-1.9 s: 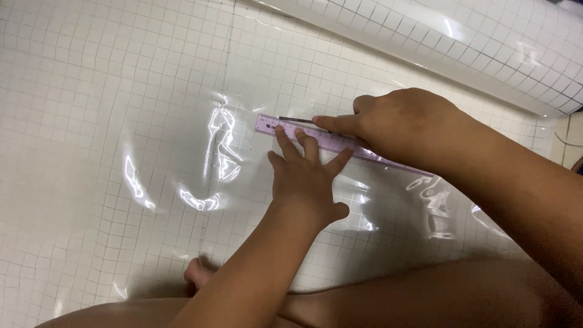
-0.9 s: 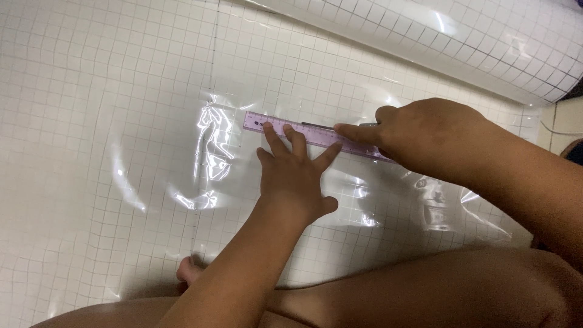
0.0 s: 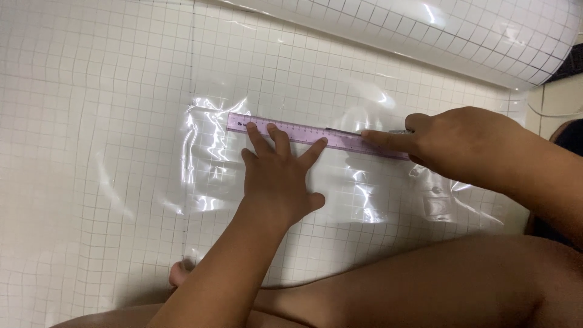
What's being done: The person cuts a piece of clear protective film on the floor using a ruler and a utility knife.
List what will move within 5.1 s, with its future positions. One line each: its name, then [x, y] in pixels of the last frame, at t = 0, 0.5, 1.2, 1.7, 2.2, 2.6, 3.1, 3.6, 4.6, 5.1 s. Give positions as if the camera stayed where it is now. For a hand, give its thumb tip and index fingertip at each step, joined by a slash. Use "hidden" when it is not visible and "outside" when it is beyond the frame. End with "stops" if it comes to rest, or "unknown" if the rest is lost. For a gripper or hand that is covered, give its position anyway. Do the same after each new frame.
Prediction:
metal utility knife: [385, 134] [408, 139] [323, 117] [339, 122] [386, 133] [400, 134] [396, 106] [382, 113] [354, 122] [354, 121]
left hand: [318, 197]/[317, 136] [318, 196]/[317, 136] [316, 198]/[314, 137] [315, 198]/[315, 137] [316, 197]/[316, 136] [318, 196]/[316, 135] [316, 190]/[316, 136] [337, 195]/[334, 140] [333, 197]/[342, 142] [333, 196]/[342, 143]
right hand: [431, 150]/[366, 134] [458, 157]/[387, 136] [362, 132]/[309, 119] [371, 141]/[321, 127] [439, 148]/[370, 134] [453, 146]/[382, 130] [390, 149]/[403, 87] [384, 145]/[385, 91] [377, 140]/[342, 123] [381, 137]/[341, 124]

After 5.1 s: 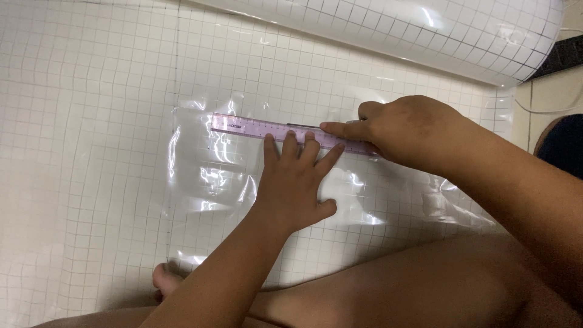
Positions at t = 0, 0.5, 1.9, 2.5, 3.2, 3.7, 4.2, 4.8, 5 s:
metal utility knife: [346, 126] [374, 134] [395, 110] [377, 118] [321, 124] [351, 127] [382, 134] [413, 138] [411, 137]
right hand: [373, 142]/[333, 128] [399, 147]/[358, 136] [393, 156]/[394, 86] [402, 134]/[365, 106] [339, 148]/[308, 126] [367, 151]/[335, 130] [402, 153]/[364, 137] [438, 155]/[394, 137] [427, 160]/[414, 99]

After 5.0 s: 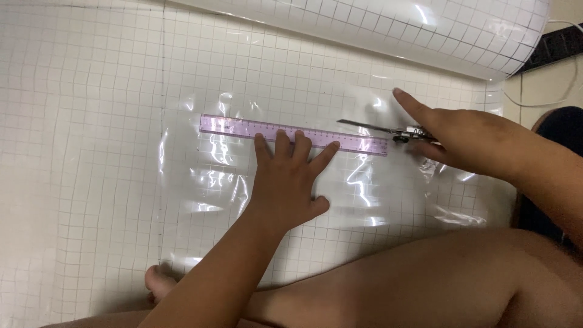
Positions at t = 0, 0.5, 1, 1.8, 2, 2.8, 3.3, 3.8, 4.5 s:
metal utility knife: [403, 133] [328, 128] [331, 128] [371, 135] [385, 135] [423, 144] [369, 134] [290, 113] [292, 113]
right hand: [419, 155]/[404, 95] [341, 136]/[360, 133] [344, 134]/[361, 136] [388, 139]/[402, 144] [399, 145]/[413, 144] [435, 153]/[452, 148] [384, 147]/[395, 147] [307, 121]/[323, 119] [312, 115]/[332, 121]

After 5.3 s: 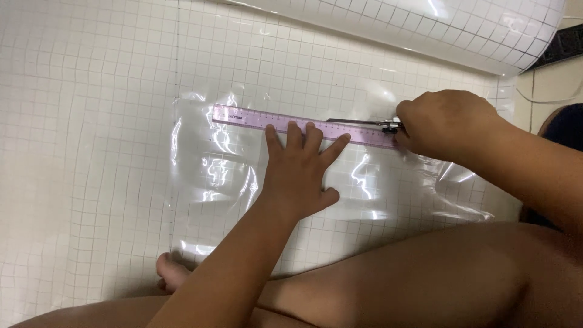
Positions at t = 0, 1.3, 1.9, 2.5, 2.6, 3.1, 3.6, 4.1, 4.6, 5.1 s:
metal utility knife: [388, 125] [421, 132] [307, 109] [358, 121] [375, 124] [429, 135] [335, 118] [280, 104] [315, 111] [386, 126]
left hand: [330, 192]/[342, 134] [328, 189]/[341, 135] [325, 189]/[335, 141] [327, 188]/[339, 138] [332, 192]/[339, 135] [331, 192]/[340, 134] [325, 188]/[339, 136] [324, 189]/[340, 137] [324, 188]/[334, 144] [329, 193]/[341, 136]
right hand: [405, 134]/[426, 137] [429, 147]/[442, 139] [326, 115]/[341, 118] [376, 126]/[399, 136] [393, 137]/[412, 139] [447, 148]/[470, 142] [357, 121]/[372, 128] [305, 107]/[318, 114] [347, 117]/[356, 125] [400, 138]/[424, 145]

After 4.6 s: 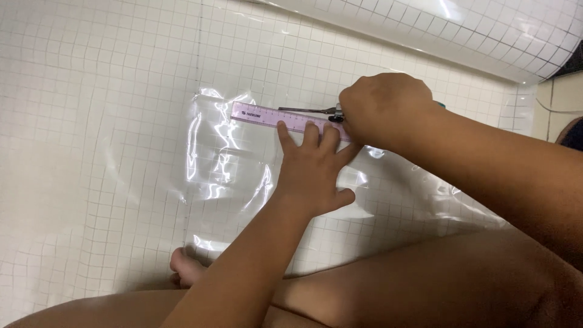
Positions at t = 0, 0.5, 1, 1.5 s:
metal utility knife: [336, 113] [406, 130] [450, 142] [352, 119]
right hand: [368, 119]/[377, 128] [421, 142]/[445, 149] [473, 152]/[493, 150] [371, 123]/[390, 131]

